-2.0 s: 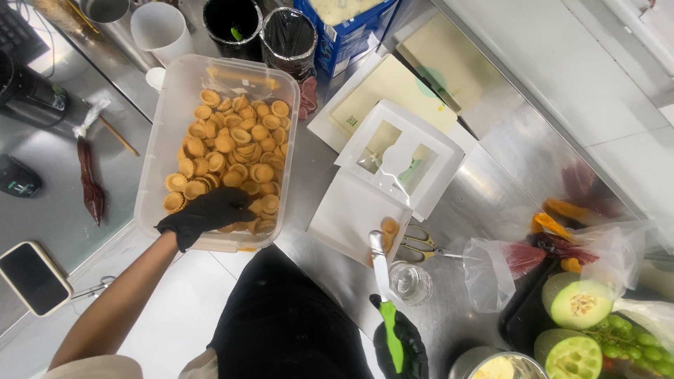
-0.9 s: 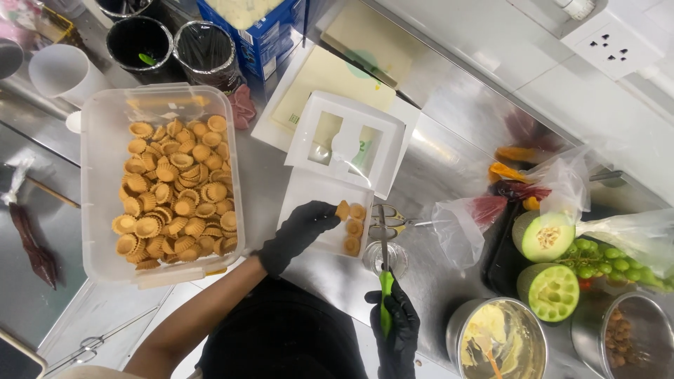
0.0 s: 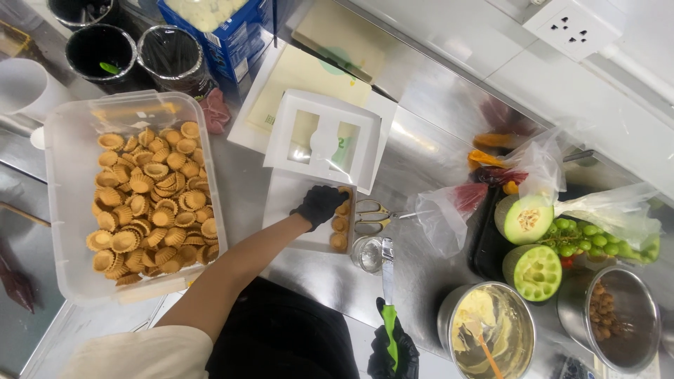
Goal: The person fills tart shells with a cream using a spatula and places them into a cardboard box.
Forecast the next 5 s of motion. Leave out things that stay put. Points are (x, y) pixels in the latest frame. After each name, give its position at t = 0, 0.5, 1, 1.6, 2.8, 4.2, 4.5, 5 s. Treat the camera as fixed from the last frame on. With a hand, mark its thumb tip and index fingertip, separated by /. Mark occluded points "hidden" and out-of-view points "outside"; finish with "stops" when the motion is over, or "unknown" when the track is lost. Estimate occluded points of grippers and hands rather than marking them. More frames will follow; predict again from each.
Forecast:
green-handled spatula: hidden hidden (323, 272) (300, 260) (339, 256) (346, 266) (323, 262) (297, 267)
small tart shell: hidden hidden hidden (257, 215) (309, 216) (317, 197) stops
left hand: (342, 199)/(343, 196) (237, 195)/(229, 200) (177, 221)/(172, 215) (235, 228)/(247, 220) (296, 222)/(303, 221) (277, 210)/(278, 198) (148, 248)/(141, 238) (174, 234)/(173, 216)

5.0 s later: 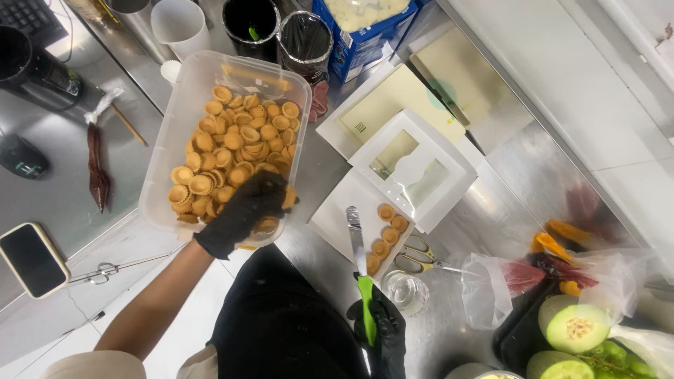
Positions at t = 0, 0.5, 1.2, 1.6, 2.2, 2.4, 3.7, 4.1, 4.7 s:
green-handled spatula: (363, 275) (382, 280) (396, 284) (416, 285) (425, 293) (421, 291) (380, 284) (410, 291) (401, 287)
small tart shell: (289, 196) (366, 211) (375, 229) (380, 230) (384, 226) stops
small tart shell: hidden hidden hidden hidden hidden hidden (315, 211) (391, 228) (387, 232)
left hand: (279, 201)/(283, 185) (352, 212)/(367, 214) (371, 233)/(378, 231) (378, 234)/(381, 232) (377, 235)/(386, 229) (380, 239)/(391, 227) (319, 219)/(329, 208) (386, 255)/(394, 241) (382, 251)/(394, 242)
right hand: (378, 307)/(371, 286) (394, 317)/(391, 293) (404, 314)/(400, 297) (422, 322)/(417, 303) (429, 323)/(419, 308) (429, 322)/(419, 305) (392, 306)/(366, 289) (414, 314)/(391, 293) (403, 322)/(402, 312)

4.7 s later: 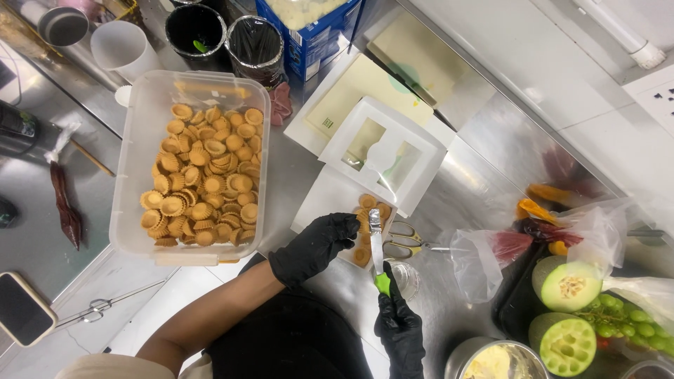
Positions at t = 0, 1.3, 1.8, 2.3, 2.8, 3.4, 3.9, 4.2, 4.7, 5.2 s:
green-handled spatula: (380, 272) (398, 276) (376, 265) (351, 262) (358, 273) (406, 277) (398, 272) (393, 269) (386, 264) (354, 268)
small tart shell: hidden hidden hidden (311, 209) (333, 208) (350, 241) (351, 241) (349, 241) stops
left hand: (349, 240)/(359, 229) (342, 237)/(354, 222) (247, 216)/(240, 211) (291, 214)/(299, 208) (317, 224)/(323, 214) (348, 250)/(348, 243) (347, 248)/(346, 243) (348, 243)/(345, 240) (212, 207)/(203, 202) (240, 194)/(238, 180)
right hand: (386, 306)/(384, 296) (398, 303)/(393, 287) (381, 290)/(370, 270) (366, 289)/(350, 291) (376, 302)/(370, 297) (412, 321)/(412, 304) unknown

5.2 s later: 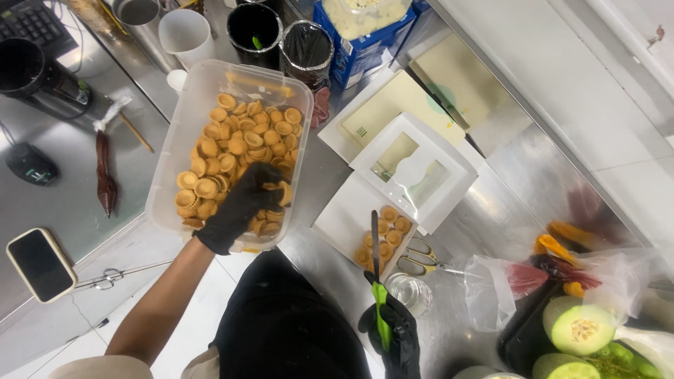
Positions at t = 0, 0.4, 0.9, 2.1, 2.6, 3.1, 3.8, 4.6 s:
green-handled spatula: (377, 281) (395, 289) (395, 289) hidden hidden hidden (398, 292) (388, 292)
small tart shell: (283, 194) (371, 216) (374, 227) (381, 200) stops
left hand: (280, 193)/(280, 180) (356, 221)/(371, 222) (371, 246)/(379, 236) (376, 210)/(388, 203) (320, 188)/(321, 177) (242, 188)/(239, 180) (370, 240)/(380, 240) (375, 235)/(384, 240)
right hand: (387, 308)/(371, 306) (403, 313)/(376, 292) (407, 310)/(376, 299) unknown

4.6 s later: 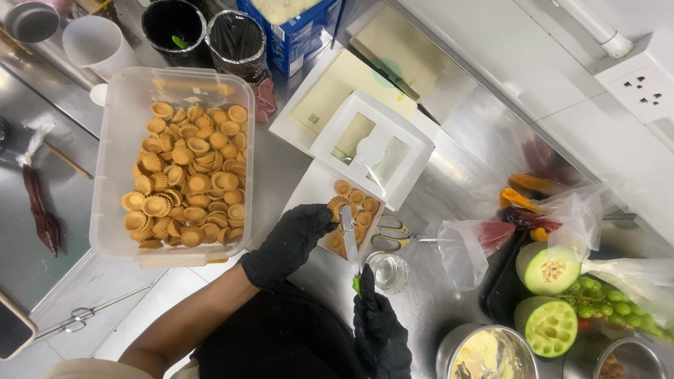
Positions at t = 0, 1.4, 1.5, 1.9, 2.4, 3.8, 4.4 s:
green-handled spatula: (356, 272) (397, 273) (394, 273) (390, 270) (415, 298) (415, 331) (414, 325)
small tart shell: hidden hidden hidden hidden (207, 203) (412, 266) (419, 275)
left hand: (327, 219)/(337, 221) (328, 216)/(337, 205) (330, 218)/(338, 202) (203, 198)/(198, 197) (204, 204)/(205, 191) (404, 266)/(406, 267) (411, 274)/(410, 275)
right hand: (368, 299)/(360, 289) (399, 307)/(400, 283) (397, 304)/(398, 281) (394, 300)/(393, 278) (426, 318)/(419, 304) (422, 368)/(420, 346) (406, 353)/(408, 341)

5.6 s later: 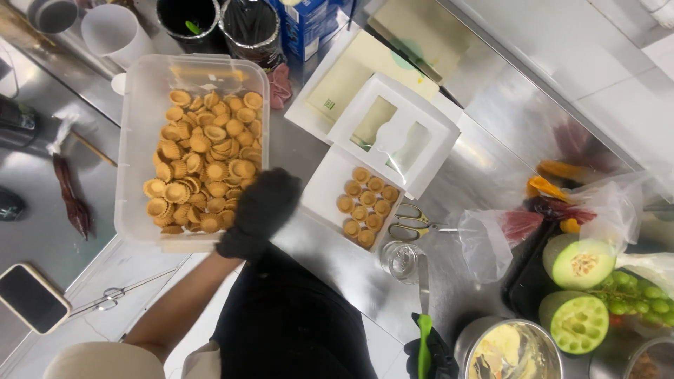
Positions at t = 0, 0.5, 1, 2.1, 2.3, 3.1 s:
green-handled spatula: hidden hidden (413, 303) (415, 288) (415, 291) (407, 294)
small tart shell: hidden hidden (380, 220) (340, 218) (338, 219) (328, 221)
left hand: (289, 190)/(284, 188) (235, 191)/(240, 181) (363, 225)/(378, 224) (340, 226)/(338, 223) (334, 223)/(333, 223) (228, 201)/(220, 199)

